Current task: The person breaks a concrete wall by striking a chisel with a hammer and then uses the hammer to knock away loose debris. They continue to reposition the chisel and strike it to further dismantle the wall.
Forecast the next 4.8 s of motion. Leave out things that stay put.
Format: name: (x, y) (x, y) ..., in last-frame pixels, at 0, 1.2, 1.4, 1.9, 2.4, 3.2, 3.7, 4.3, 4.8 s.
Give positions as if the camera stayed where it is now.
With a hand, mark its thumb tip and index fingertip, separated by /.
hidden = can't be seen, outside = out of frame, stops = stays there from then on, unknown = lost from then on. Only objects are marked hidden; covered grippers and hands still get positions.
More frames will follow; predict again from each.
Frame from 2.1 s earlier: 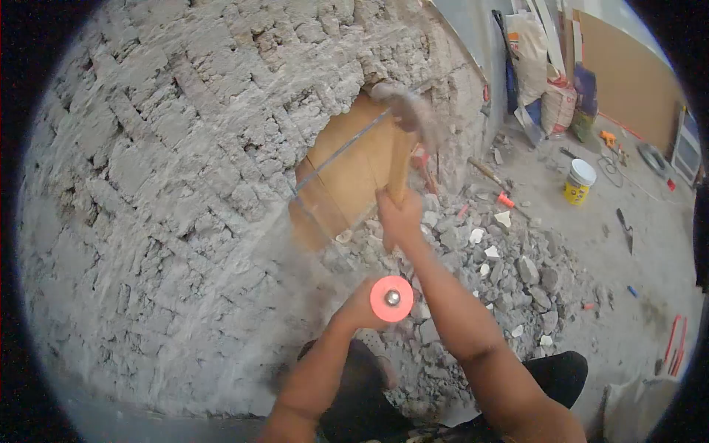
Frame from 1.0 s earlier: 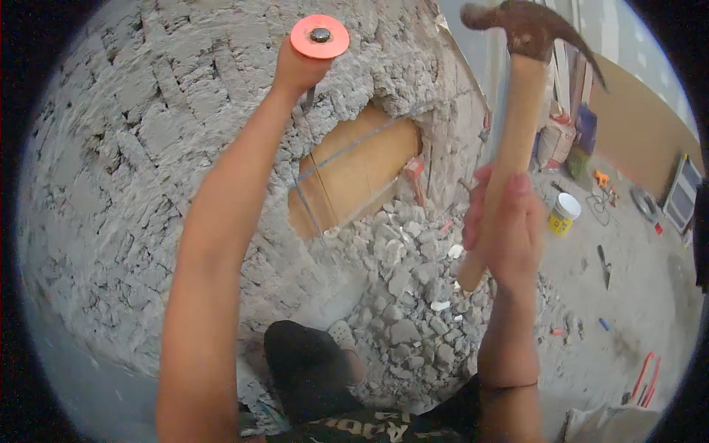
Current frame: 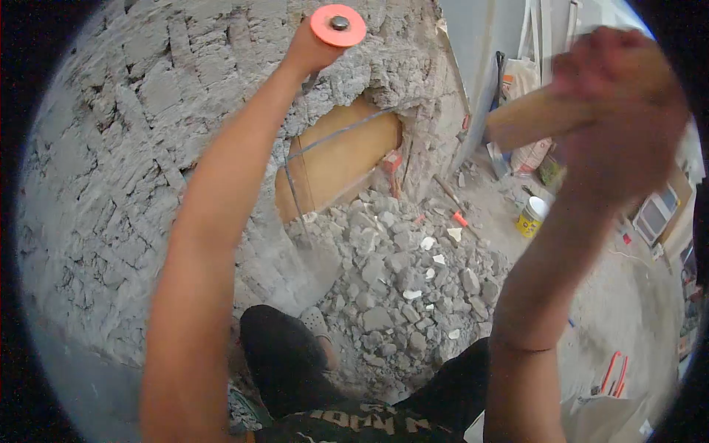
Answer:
claw hammer with wooden handle: (620, 89) (561, 68) (435, 80) (402, 96) (399, 93) (394, 88) (604, 59) (599, 74) (620, 88)
left hand: (350, 39)/(348, 16) (353, 33)/(347, 20) (350, 38)/(343, 22) (360, 36)/(356, 20) (359, 35)/(359, 26) (358, 38)/(349, 20) (354, 39)/(348, 22) (358, 46)/(352, 25) (359, 44)/(354, 29)
right hand: (673, 134)/(632, 60) (533, 45)/(520, 31) (437, 92)/(434, 118) (400, 104)/(410, 122) (544, 30)/outside (390, 106)/(396, 128) (577, 54)/(555, 47) (568, 54)/(535, 59) (639, 79)/(601, 38)

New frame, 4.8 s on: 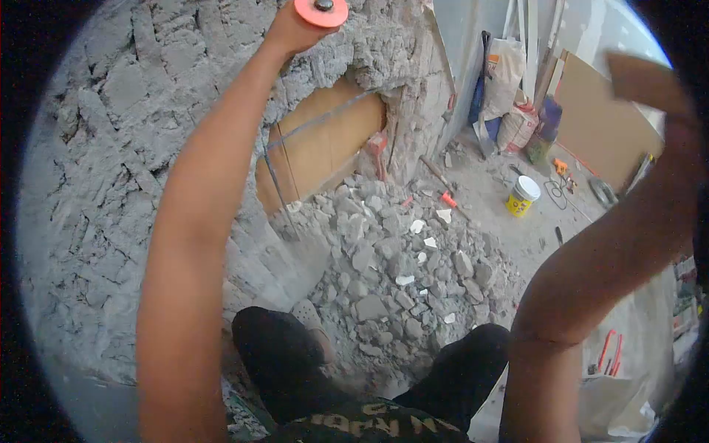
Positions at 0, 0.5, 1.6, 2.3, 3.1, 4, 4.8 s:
claw hammer with wooden handle: (656, 84) (600, 80) (441, 158) (540, 236) (518, 257) (519, 212) (624, 177)
steel chisel with orange hand guard: (316, 19) (311, 23) (311, 38) (325, 44) (390, 79) (351, 12) (382, 55)
left hand: (343, 18)/(337, 3) (334, 24)/(330, 3) (340, 21)/(336, 16) (350, 21)/(336, 32) (443, 62)/(420, 59) (375, 1)/(371, 4) (403, 57)/(398, 46)

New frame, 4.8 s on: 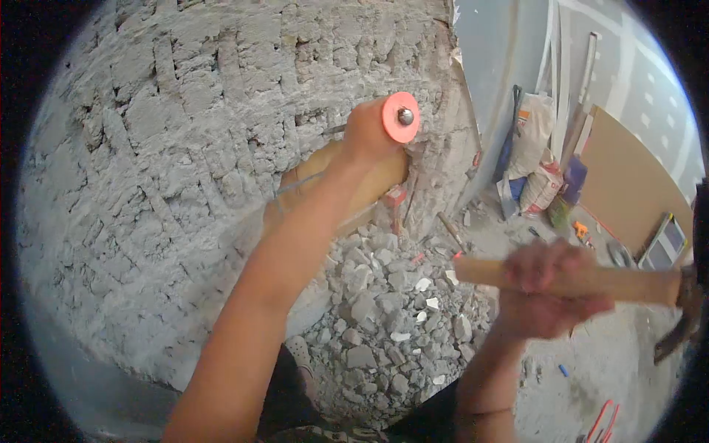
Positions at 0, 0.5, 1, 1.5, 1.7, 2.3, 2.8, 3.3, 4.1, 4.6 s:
claw hammer with wooden handle: (620, 285) (623, 281) (609, 226) (541, 205) (644, 293) (536, 260) (520, 275) (491, 270) (516, 115) (602, 77)
steel chisel with orange hand guard: (388, 120) (384, 119) (386, 119) (384, 115) (384, 116) (384, 143) (388, 288) (335, 200) (308, 53) (313, 51)
left hand: (409, 124)/(405, 111) (404, 123)/(399, 101) (406, 120)/(398, 94) (401, 117)/(393, 93) (402, 115)/(393, 93) (402, 149)/(397, 134) (405, 313)/(408, 305) (354, 207)/(363, 189) (329, 52)/(322, 37) (332, 46)/(326, 34)
right hand: (596, 296)/(554, 256) (637, 311)/(607, 259) (602, 258)/(565, 220) (532, 245)/(499, 233) (669, 343)/(658, 281) (523, 274)/(491, 276) (489, 276)/(484, 288) (463, 279)/(461, 291) (523, 152)/(483, 145) unknown

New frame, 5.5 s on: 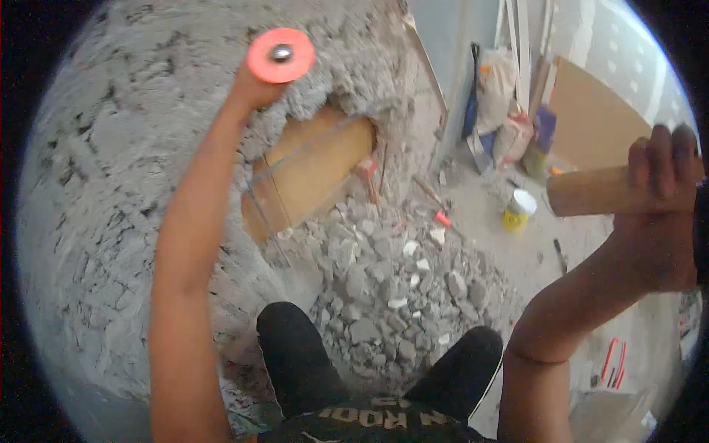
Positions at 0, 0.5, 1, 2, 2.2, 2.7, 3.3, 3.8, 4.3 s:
claw hammer with wooden handle: (654, 188) (474, 174) (460, 226) (572, 317) (550, 252) (504, 89) (419, 42) (393, 44) outside
steel chisel with orange hand guard: (277, 62) (279, 131) (281, 155) (287, 156) (352, 71) (335, 41) (316, 27) stops
left hand: (293, 65)/(290, 46) (290, 119)/(293, 109) (299, 161)/(295, 168) (306, 161)/(303, 152) (372, 85)/(382, 71) (347, 47)/(351, 34) (334, 27)/(326, 17) (334, 24)/(326, 12) (334, 33)/(324, 16)

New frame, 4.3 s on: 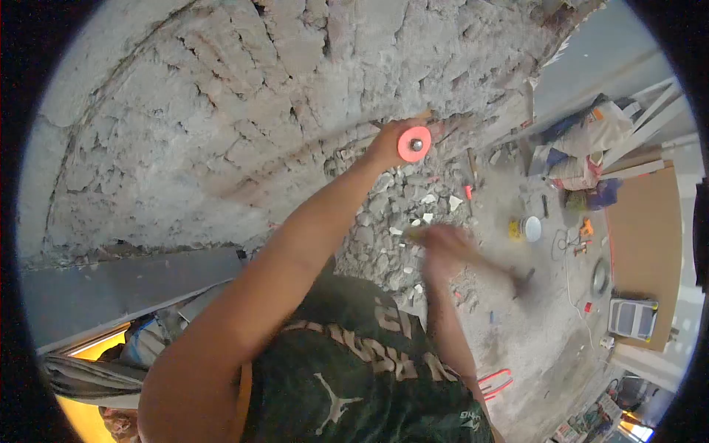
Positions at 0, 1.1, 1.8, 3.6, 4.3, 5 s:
claw hammer with wooden handle: (479, 262) (535, 351) (433, 212) (469, 264) (417, 213) (433, 226)
steel chisel with orange hand guard: (409, 142) (409, 143) (408, 143) (412, 150) (411, 155) (416, 155)
left hand: (421, 152)/(426, 125) (418, 150)/(423, 124) (416, 153)/(421, 126) (419, 156)/(424, 134) (418, 160)/(425, 139) (422, 160)/(428, 141)
right hand: (441, 239)/(441, 238) (496, 289)/(486, 290) (417, 229)/(420, 231) (433, 235)/(432, 239) (397, 225)/(397, 228) (411, 231)/(411, 234)

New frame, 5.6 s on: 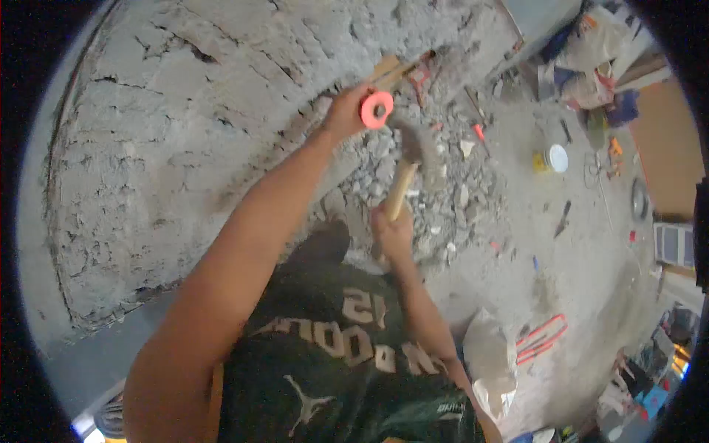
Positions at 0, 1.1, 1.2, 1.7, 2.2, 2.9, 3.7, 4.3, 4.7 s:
claw hammer with wooden handle: (399, 188) (479, 295) (470, 314) (450, 334) (457, 318) (415, 182) (353, 132) (425, 225) (469, 261)
steel chisel with orange hand guard: (370, 109) (367, 115) (370, 111) (365, 111) (365, 111) (288, 259) (282, 322) (285, 319) (280, 290)
left hand: (379, 107)/(377, 82) (376, 118)/(380, 105) (374, 121)/(377, 108) (379, 124)/(374, 114) (388, 118)/(383, 111) (299, 265)/(296, 262) (285, 316)/(287, 314) (294, 315)/(294, 313) (291, 287)/(289, 285)
right hand: (377, 204)/(382, 204) (461, 304)/(464, 308) (455, 322)/(457, 327) (435, 338)/(430, 342) (445, 325)/(451, 329) (385, 198)/(390, 203) (352, 152)/(353, 146) (431, 239)/(434, 238) (470, 271)/(470, 274)

